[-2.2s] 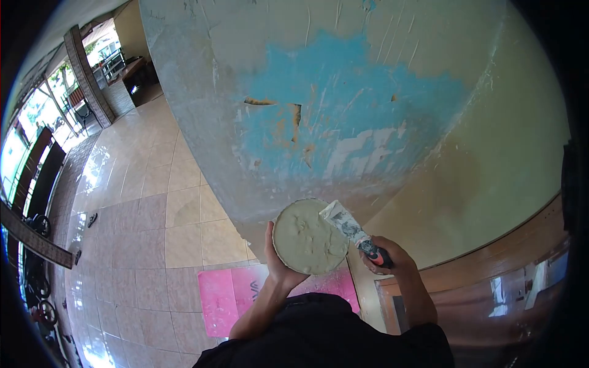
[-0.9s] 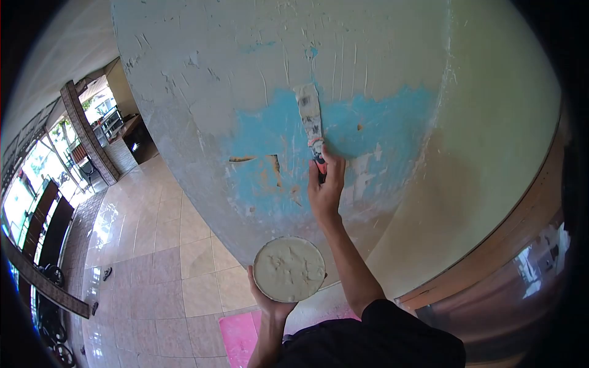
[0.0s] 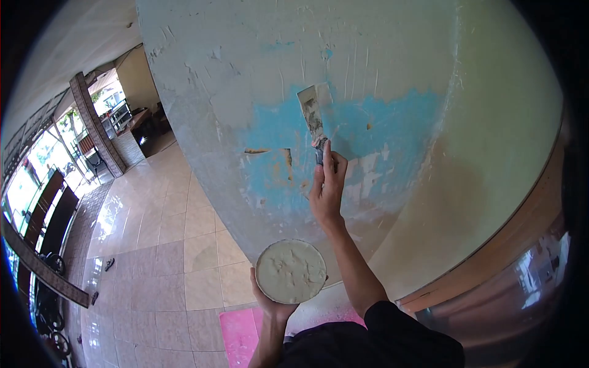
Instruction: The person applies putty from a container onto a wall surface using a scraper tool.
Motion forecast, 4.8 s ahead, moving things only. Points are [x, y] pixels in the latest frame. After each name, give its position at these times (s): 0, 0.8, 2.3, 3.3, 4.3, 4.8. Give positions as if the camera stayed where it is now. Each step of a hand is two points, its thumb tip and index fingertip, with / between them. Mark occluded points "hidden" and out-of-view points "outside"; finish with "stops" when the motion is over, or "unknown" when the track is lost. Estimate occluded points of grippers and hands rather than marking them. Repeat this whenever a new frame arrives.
scraper with black and red handle: [318, 135] [337, 131] [329, 153] [318, 146] stops
right hand: [315, 166]/[325, 141] [331, 160]/[343, 137] [325, 178]/[335, 155] [312, 174]/[321, 151] [308, 171]/[318, 147] [313, 172]/[322, 148]

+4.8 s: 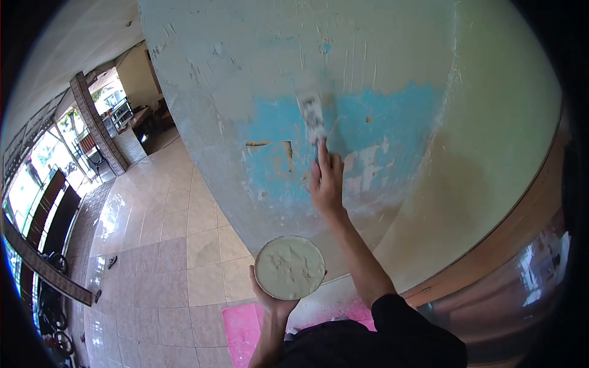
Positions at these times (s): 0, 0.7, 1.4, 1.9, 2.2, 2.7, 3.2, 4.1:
round container of putty: hidden hidden [288, 268] [290, 268] [290, 268] [290, 268] [287, 260] [300, 268]
scraper with black and red handle: [317, 134] [299, 118] [302, 149] [321, 142] [326, 138] [338, 145] [340, 157] [328, 145]
right hand: [312, 165]/[321, 140] [297, 154]/[304, 129] [300, 177]/[308, 155] [318, 171]/[326, 149] [323, 168]/[329, 145] [332, 170]/[342, 148] [334, 179]/[345, 159] [326, 170]/[332, 150]

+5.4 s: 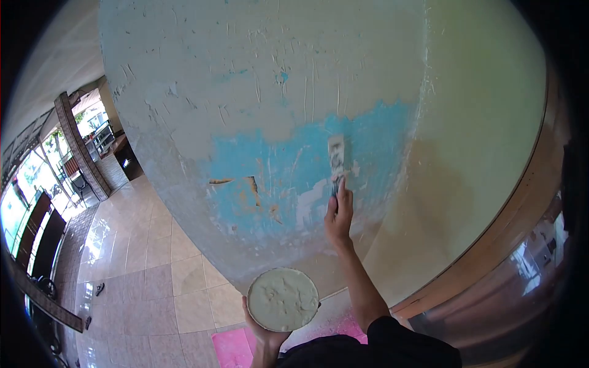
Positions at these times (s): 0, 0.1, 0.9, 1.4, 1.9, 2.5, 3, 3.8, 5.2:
round container of putty: [283, 300] [283, 299] [283, 297] [282, 296] [285, 292] [301, 307] [292, 307] [287, 294] [243, 318]
scraper with black and red handle: [337, 171] [338, 149] [347, 112] [351, 194] [339, 249] [335, 311] [320, 312] [324, 286] [265, 186]
left hand: [242, 299]/[271, 282] [243, 298]/[272, 281] [243, 298]/[271, 279] [241, 297]/[269, 278] [244, 292]/[273, 274] [258, 301]/[293, 288] [250, 303]/[285, 288] [247, 291]/[277, 275] [205, 318]/[233, 300]
right hand: [330, 193]/[341, 173] [332, 174]/[343, 152] [341, 144]/[352, 121] [345, 215]/[356, 197] [359, 267]/[355, 261] [356, 306]/[353, 301] [338, 306]/[335, 303] [345, 289]/[337, 289] [261, 215]/[273, 199]

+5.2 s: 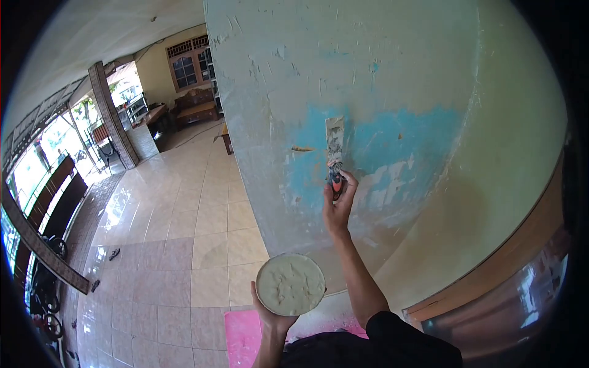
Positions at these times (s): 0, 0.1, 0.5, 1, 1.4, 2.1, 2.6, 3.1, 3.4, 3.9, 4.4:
scraper with black and red handle: [335, 158] [332, 158] [326, 149] [338, 174] [346, 156] [339, 162] [332, 174] [326, 174] [320, 165] [316, 169] [330, 176]
right hand: [327, 184]/[340, 171] [324, 183]/[337, 170] [320, 177]/[333, 165] [326, 200]/[336, 188] [338, 183]/[353, 164] [332, 190]/[347, 169] [325, 201]/[338, 179] [320, 201]/[331, 179] [315, 193]/[327, 170] [313, 197]/[321, 174] [326, 201]/[336, 179]

